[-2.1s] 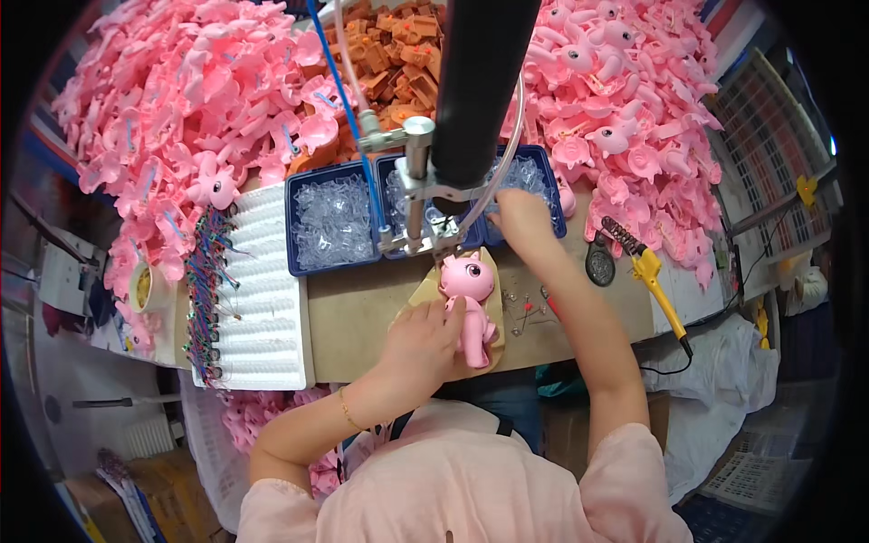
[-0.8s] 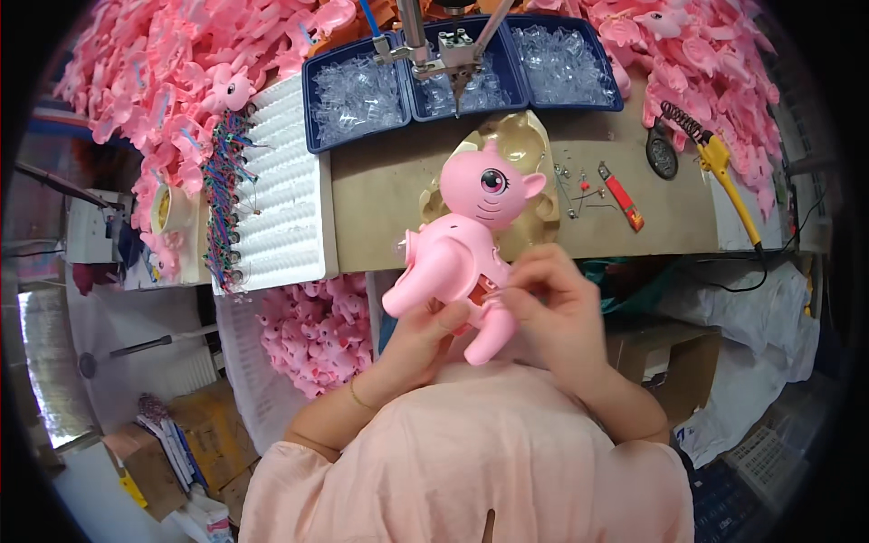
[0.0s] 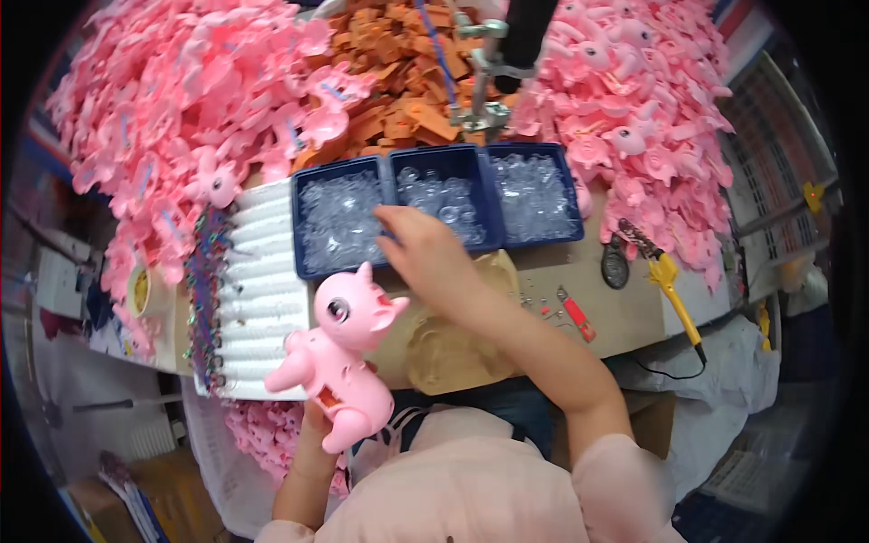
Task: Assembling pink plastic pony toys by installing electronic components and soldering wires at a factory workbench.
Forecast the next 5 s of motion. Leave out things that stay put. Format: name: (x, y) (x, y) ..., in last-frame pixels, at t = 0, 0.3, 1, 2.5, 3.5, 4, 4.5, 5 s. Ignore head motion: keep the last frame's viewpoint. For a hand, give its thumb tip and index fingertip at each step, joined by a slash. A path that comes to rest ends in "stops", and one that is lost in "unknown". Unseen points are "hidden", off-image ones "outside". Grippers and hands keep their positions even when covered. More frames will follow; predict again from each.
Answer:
assembled pink pony toy: (339, 360) (339, 349) (407, 356) (425, 408) (288, 448) hidden hidden hidden
pink pony half shell: hidden hidden hidden hidden hidden hidden (602, 132) (460, 335)
small clear plastic part: hidden (513, 202) (460, 394) (400, 453) hidden hidden hidden hidden
left hand: (301, 400)/(338, 349) (299, 387)/(341, 340) (408, 407)/(392, 363) (425, 407)/(415, 393) (258, 460)/(261, 457) (321, 320)/(335, 313) (412, 139)/(420, 113) (308, 213)/(325, 195)
right hand: (380, 239)/(382, 214) (509, 203)/(510, 197) (481, 392)/(471, 389) (510, 351)/(457, 355) (468, 364)/(458, 337) (527, 107)/(528, 88) (638, 145)/(640, 118) (487, 331)/(488, 287)

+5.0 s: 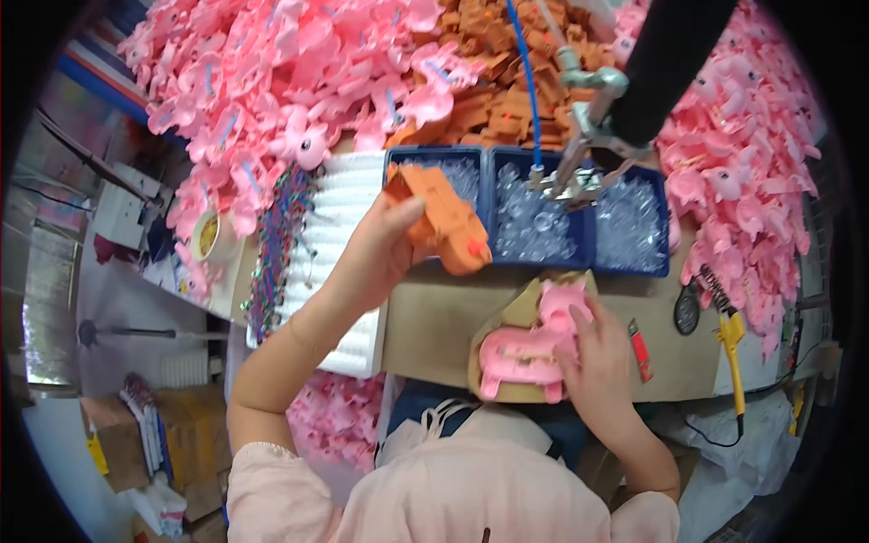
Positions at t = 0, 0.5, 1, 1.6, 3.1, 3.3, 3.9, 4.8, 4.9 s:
pink pony half shell: (532, 348) (544, 330) stops
orange gearbox module: (440, 217) (517, 333) (515, 336) (526, 352) stops
colored wire harness with speaker: hidden hidden hidden hidden (381, 297) (437, 334) (491, 333) (497, 326) (487, 323)
left hand: (416, 195)/(434, 177) (492, 360)/(472, 292) (503, 369)/(505, 336) (494, 376)/(519, 332) (328, 257)/(335, 252) (408, 323)/(407, 303) (476, 358)/(485, 332) (481, 343)/(486, 336) (472, 337)/(476, 329)
right hand: (561, 352)/(575, 310) (551, 348)/(558, 299) (558, 342)/(557, 325) (578, 334)/(587, 313) (548, 388)/(546, 351) (505, 374)/(512, 308) (535, 333)/(538, 306) (503, 349)/(508, 326) (507, 346)/(522, 317)

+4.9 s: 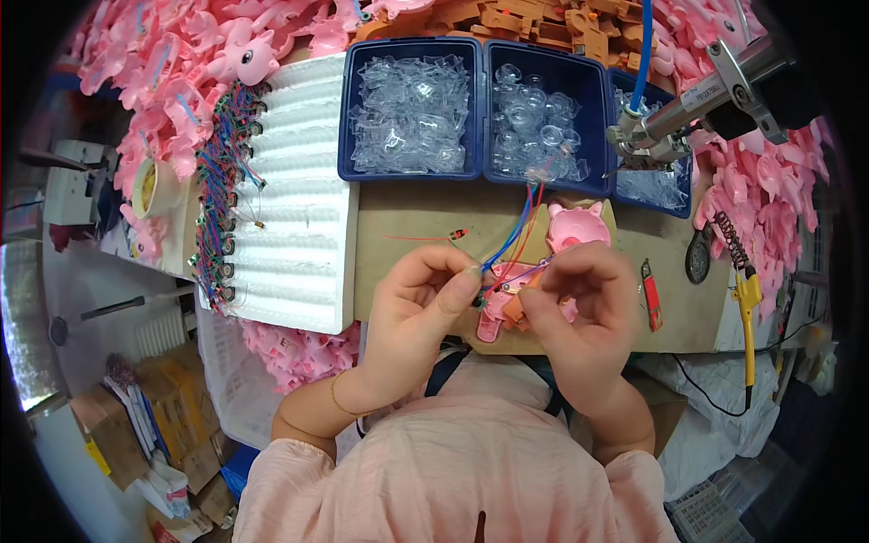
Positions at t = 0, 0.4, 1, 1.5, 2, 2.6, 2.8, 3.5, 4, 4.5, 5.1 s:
colored wire harness with speaker: (492, 269) (486, 265) (500, 274) (477, 269) (461, 268) (475, 299) (471, 292) (472, 279) (466, 271) stops
yellow soldering iron: (748, 291) (748, 291) (748, 291) (748, 291) (748, 291) (741, 355) (721, 353) (694, 355) (624, 420) (585, 407) (588, 409)
left hand: (471, 287)/(475, 275) (459, 275)/(462, 259) (473, 295)/(472, 281) (459, 274)/(464, 231) (475, 302)/(485, 281) (478, 337)/(487, 335) (486, 336)/(499, 330) (513, 334)/(515, 327) (519, 326)/(516, 324) stops
right hand: (520, 299)/(541, 263) (501, 296)/(508, 282) (515, 303)/(537, 247) (493, 265)/(492, 244) (696, 319)/(701, 310) (749, 363)/(762, 346) (734, 370)/(745, 341) (680, 401)/(728, 343) (612, 455)/(660, 420) (588, 435)/(591, 391) (589, 438)/(594, 395)

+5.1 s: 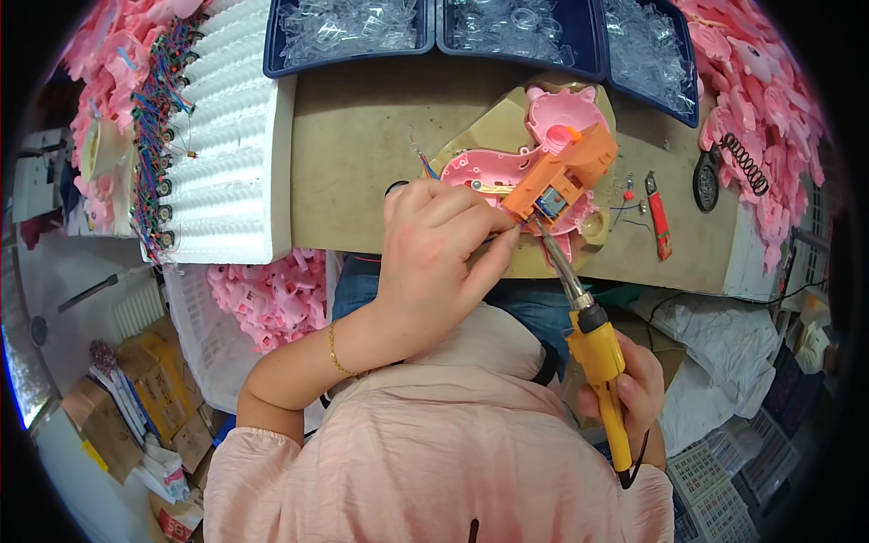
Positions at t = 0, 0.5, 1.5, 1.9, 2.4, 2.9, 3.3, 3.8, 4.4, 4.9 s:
colored wire harness with speaker: (430, 172) (429, 171) (429, 169) (426, 175) hidden hidden hidden (458, 222) (462, 229) (465, 242)
yellow soldering iron: (596, 350) (597, 357) (600, 354) (628, 346) (657, 325) (636, 319) (634, 333) (688, 307) (704, 311) (645, 266)
left hand: (505, 238)/(499, 233) (506, 236)/(502, 233) (510, 232)/(504, 227) (505, 235)/(507, 225) (512, 226)/(512, 217) (512, 222)/(515, 215) (515, 220)/(518, 213) (413, 303)/(402, 262) (459, 253)/(442, 253) (474, 301)/(478, 271)
right hand: (594, 389)/(599, 333) (597, 390)/(582, 333) (601, 392)/(583, 335) (634, 386)/(614, 326) (622, 407)/(673, 343) (627, 388)/(629, 318) (635, 371)/(617, 318) (670, 373)/(711, 321) (684, 371)/(722, 325) (550, 332)/(577, 311)

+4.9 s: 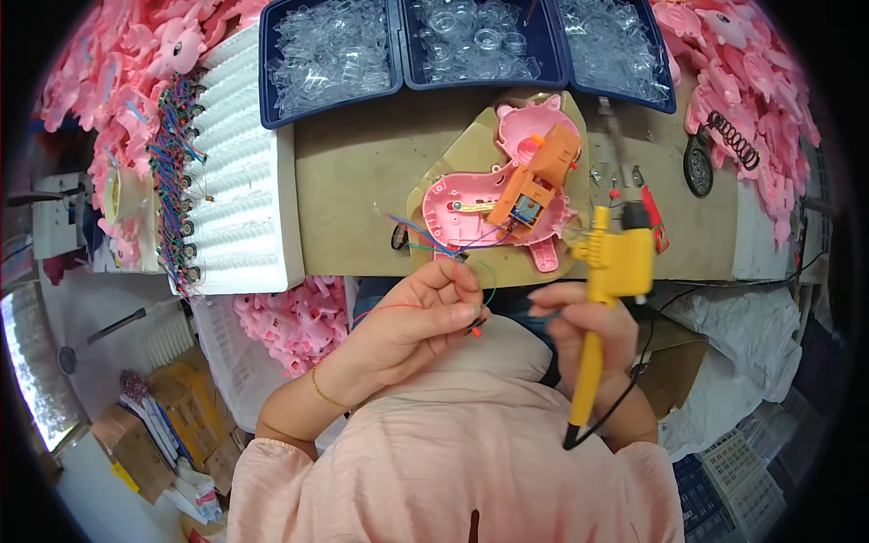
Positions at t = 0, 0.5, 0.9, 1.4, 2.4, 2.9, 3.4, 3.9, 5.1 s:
orange gearbox module: (535, 183) (535, 183) (535, 183) (535, 183) (535, 183) (535, 183) (535, 183) (552, 161) (506, 198)
colored wire harness with speaker: (455, 258) (454, 254) (448, 248) (413, 206) (408, 198) (408, 198) (419, 203) stops
yellow soldering iron: (618, 262) (587, 250) (583, 236) (708, 249) (624, 327) (602, 340) (644, 326) (702, 291) (615, 345)
left hand: (463, 311)/(466, 284) (449, 303)/(446, 275) (467, 306)/(464, 277) (493, 272)/(499, 256) (505, 243)/(508, 231) (506, 242)/(510, 230) (490, 270)/(498, 251) (555, 214)/(557, 203) (502, 255)/(496, 251)
right hand: (538, 335)/(563, 312) (509, 303)/(542, 303) (489, 298)/(526, 294) (646, 312)/(705, 260) (578, 402)/(638, 360) (581, 392)/(575, 337) (590, 395)/(656, 358) (683, 335)/(714, 307) (584, 418)/(627, 366)

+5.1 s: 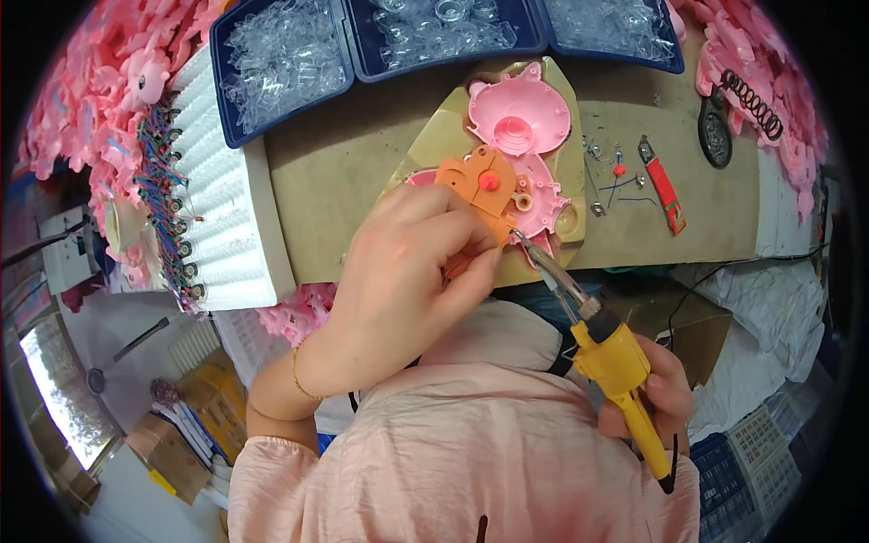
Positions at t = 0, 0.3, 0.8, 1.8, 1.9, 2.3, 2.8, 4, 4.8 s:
orange gearbox module: (478, 193) (477, 193) (473, 195) (478, 215) (478, 215) (453, 231) (491, 103) (470, 254) (470, 254)
colored wire harness with speaker: (377, 215) (377, 215) (377, 215) (377, 215) (377, 215) (373, 267) (350, 112) (419, 196) (410, 203)
yellow soldering iron: (611, 360) (601, 356) (593, 361) (797, 167) (789, 172) stops
left hand: (483, 257)/(474, 253) (484, 257)/(475, 253) (486, 256)/(473, 253) (377, 185)/(375, 163) (356, 249)/(344, 224) (445, 301)/(447, 280) (306, 155)/(330, 114) (412, 235)/(406, 219) (409, 258)/(411, 225)
right hand: (588, 419)/(632, 370) (594, 407)/(611, 348) (568, 415)/(620, 387) (798, 191)/(809, 174) (788, 199)/(792, 187) (507, 150)/(491, 126) (599, 92)/(605, 79) (457, 241)/(451, 220) (428, 215)/(412, 180)

